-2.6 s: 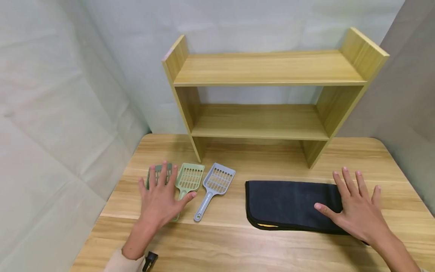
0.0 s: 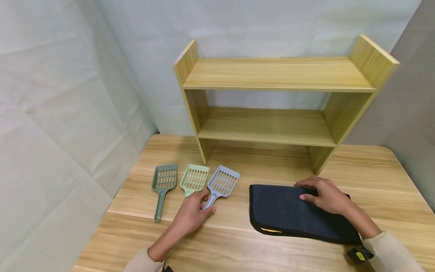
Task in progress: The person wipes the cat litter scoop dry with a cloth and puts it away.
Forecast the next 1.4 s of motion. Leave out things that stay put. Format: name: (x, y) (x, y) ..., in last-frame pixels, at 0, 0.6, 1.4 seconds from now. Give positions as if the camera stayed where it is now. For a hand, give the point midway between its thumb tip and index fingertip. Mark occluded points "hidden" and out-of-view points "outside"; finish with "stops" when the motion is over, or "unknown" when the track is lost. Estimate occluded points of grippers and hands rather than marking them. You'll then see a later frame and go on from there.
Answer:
light blue litter scoop: (220, 188) (223, 189) (225, 177)
dark navy cloth: (302, 212) (302, 212) (299, 202)
left hand: (206, 206) (203, 200) (202, 187)
right hand: (291, 191) (293, 193) (301, 189)

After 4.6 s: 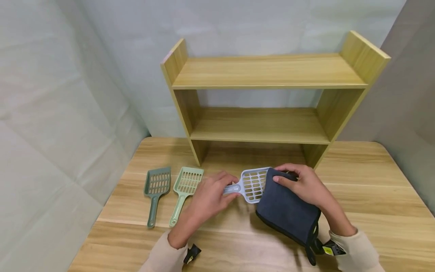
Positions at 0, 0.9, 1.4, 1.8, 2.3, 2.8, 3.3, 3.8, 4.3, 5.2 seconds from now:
dark navy cloth: (288, 208) (277, 211) (281, 204) (280, 206) (273, 211) (273, 210) (280, 204) (275, 209) (272, 212) (271, 211)
left hand: (231, 190) (237, 195) (232, 190) (234, 192) (239, 195) (236, 194) (230, 189) (233, 192) stops
right hand: (266, 175) (253, 185) (264, 178) (260, 181) (251, 185) (253, 185) (262, 179) (253, 186) stops

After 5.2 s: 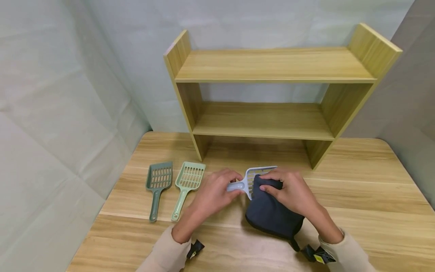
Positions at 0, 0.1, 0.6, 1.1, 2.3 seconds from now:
light blue litter scoop: (249, 184) (249, 184) (250, 184) (243, 174) (241, 172)
dark navy cloth: (274, 207) (273, 208) (274, 208) (278, 198) (281, 188)
left hand: (235, 187) (236, 188) (235, 187) (225, 179) (219, 176)
right hand: (253, 184) (251, 185) (254, 185) (264, 173) (275, 160)

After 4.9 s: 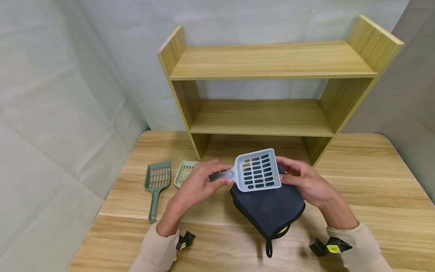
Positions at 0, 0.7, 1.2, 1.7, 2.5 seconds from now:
dark navy cloth: (270, 200) (278, 195) (275, 199) (271, 203) hidden

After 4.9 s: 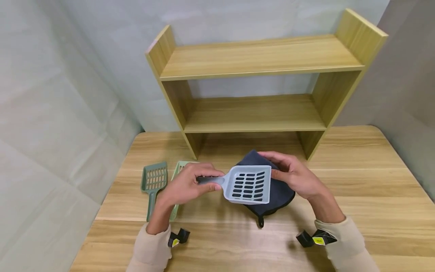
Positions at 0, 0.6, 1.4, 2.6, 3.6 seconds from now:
light blue litter scoop: (239, 184) (233, 185) (239, 187) (238, 183) (223, 154)
dark navy cloth: (269, 186) (276, 187) (271, 188) (271, 185) (263, 192)
left hand: (216, 185) (210, 186) (216, 188) (215, 184) (202, 162)

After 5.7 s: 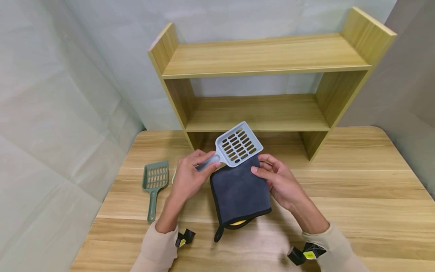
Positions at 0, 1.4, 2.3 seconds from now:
light blue litter scoop: (232, 149) (232, 149) (221, 149)
dark navy cloth: (241, 190) (245, 190) (263, 181)
left hand: (211, 159) (210, 159) (199, 160)
right hand: (247, 166) (248, 166) (263, 155)

